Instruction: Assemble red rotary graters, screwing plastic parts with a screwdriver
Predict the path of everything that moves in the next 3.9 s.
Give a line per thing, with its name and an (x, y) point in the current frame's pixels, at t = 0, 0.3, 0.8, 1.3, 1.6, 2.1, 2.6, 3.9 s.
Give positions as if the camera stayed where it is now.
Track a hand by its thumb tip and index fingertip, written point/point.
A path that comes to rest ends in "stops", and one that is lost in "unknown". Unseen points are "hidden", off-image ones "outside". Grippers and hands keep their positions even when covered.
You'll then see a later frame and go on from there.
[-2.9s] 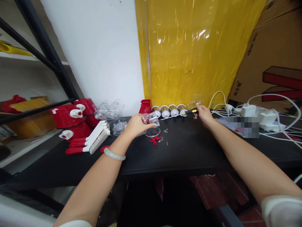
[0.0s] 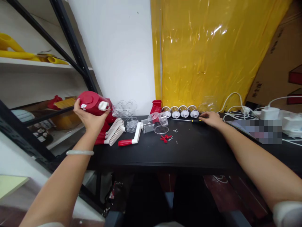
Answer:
clear plastic grater housing: (156, 124) (156, 124) (158, 121) (170, 110) (179, 107) (179, 108) (179, 107) (162, 108)
red grater base with white knob: (93, 103) (118, 114) (135, 117) (145, 114) (155, 114) (159, 119) (158, 123) (157, 126)
left hand: (109, 112)/(80, 100) (130, 124)/(105, 106) (144, 128)/(127, 108) (152, 127)/(135, 105) (161, 126)/(150, 106) (163, 130)/(154, 112) (162, 134)/(154, 116) (163, 117)/(160, 101)
right hand: (201, 116)/(203, 115) (187, 111)/(187, 107) (161, 127)/(160, 112) (173, 115)/(175, 102) (183, 112)/(188, 100) (183, 113)/(188, 101) (183, 111)/(188, 100) (166, 105)/(158, 118)

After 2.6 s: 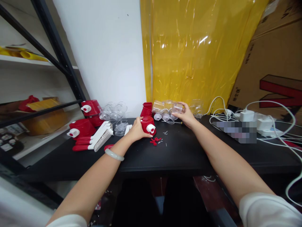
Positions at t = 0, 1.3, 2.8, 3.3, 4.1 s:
clear plastic grater housing: (168, 110) (153, 112) (149, 104) (146, 107) (144, 108)
left hand: (152, 137)/(144, 119) (153, 120)/(150, 104) (145, 117)/(140, 103) (145, 119)/(135, 103) (144, 120)/(135, 105)
right hand: (173, 114)/(178, 103) (156, 107)/(148, 121) (146, 100)/(146, 96) (145, 100)/(145, 92) (143, 98)/(142, 97)

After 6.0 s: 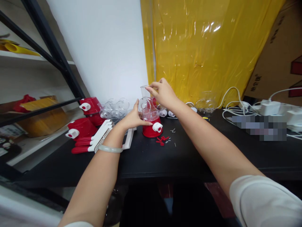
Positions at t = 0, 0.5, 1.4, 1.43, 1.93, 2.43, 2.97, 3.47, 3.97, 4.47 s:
clear plastic grater housing: (148, 105) (150, 105) (149, 106) (149, 106) (150, 104) (150, 105) (150, 104) (151, 104) (167, 95) (179, 103)
left hand: (151, 125)/(136, 99) (153, 124)/(136, 99) (152, 124)/(137, 99) (152, 124)/(137, 99) (149, 124)/(139, 105) (147, 125)/(150, 108) (145, 126)/(155, 111) unknown
right hand: (145, 88)/(149, 90) (145, 88)/(151, 91) (145, 95)/(150, 88) (145, 95)/(150, 87) (147, 96)/(153, 82) (145, 97)/(154, 85) (146, 98)/(152, 86) (151, 95)/(151, 86) (172, 86)/(173, 86) (193, 91)/(188, 94)

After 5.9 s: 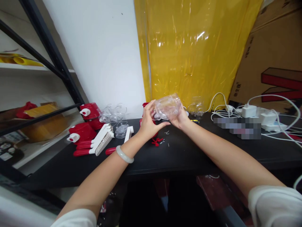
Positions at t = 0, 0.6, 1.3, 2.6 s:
clear plastic grater housing: (167, 107) (142, 106) (135, 116) (122, 109)
left hand: (169, 124)/(153, 100) (137, 103)/(132, 98) (123, 102)/(137, 104) (105, 101)/(123, 104)
right hand: (176, 98)/(167, 102) (154, 124)/(154, 129) (138, 146)/(137, 144) (150, 133)/(149, 128)

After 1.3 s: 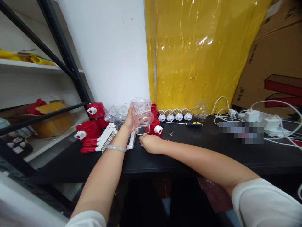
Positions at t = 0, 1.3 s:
clear plastic grater housing: (142, 116) (129, 109)
left hand: (131, 103)/(144, 105) (114, 101)/(130, 104)
right hand: (143, 146)/(142, 144) (155, 134)/(153, 129)

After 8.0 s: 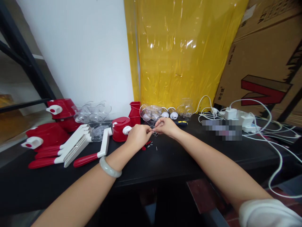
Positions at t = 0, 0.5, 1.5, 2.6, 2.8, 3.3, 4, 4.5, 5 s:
black and yellow screwdriver: (179, 122) (172, 122) hidden (184, 109) (184, 109) (183, 109) (182, 110) (195, 103) (197, 103)
small metal screw: (152, 130) (153, 126) (149, 124) (153, 124) (153, 124) (153, 124) (152, 123) (164, 107) (164, 106)
left hand: (152, 132)/(152, 133) (153, 127)/(151, 132) (150, 121)/(148, 126) (153, 125)/(152, 130) (154, 125)/(152, 130) (154, 124)/(152, 130) (152, 123)/(153, 128) (161, 129)/(148, 110) unknown
right hand: (150, 131)/(156, 127) (173, 123)/(176, 121) unknown

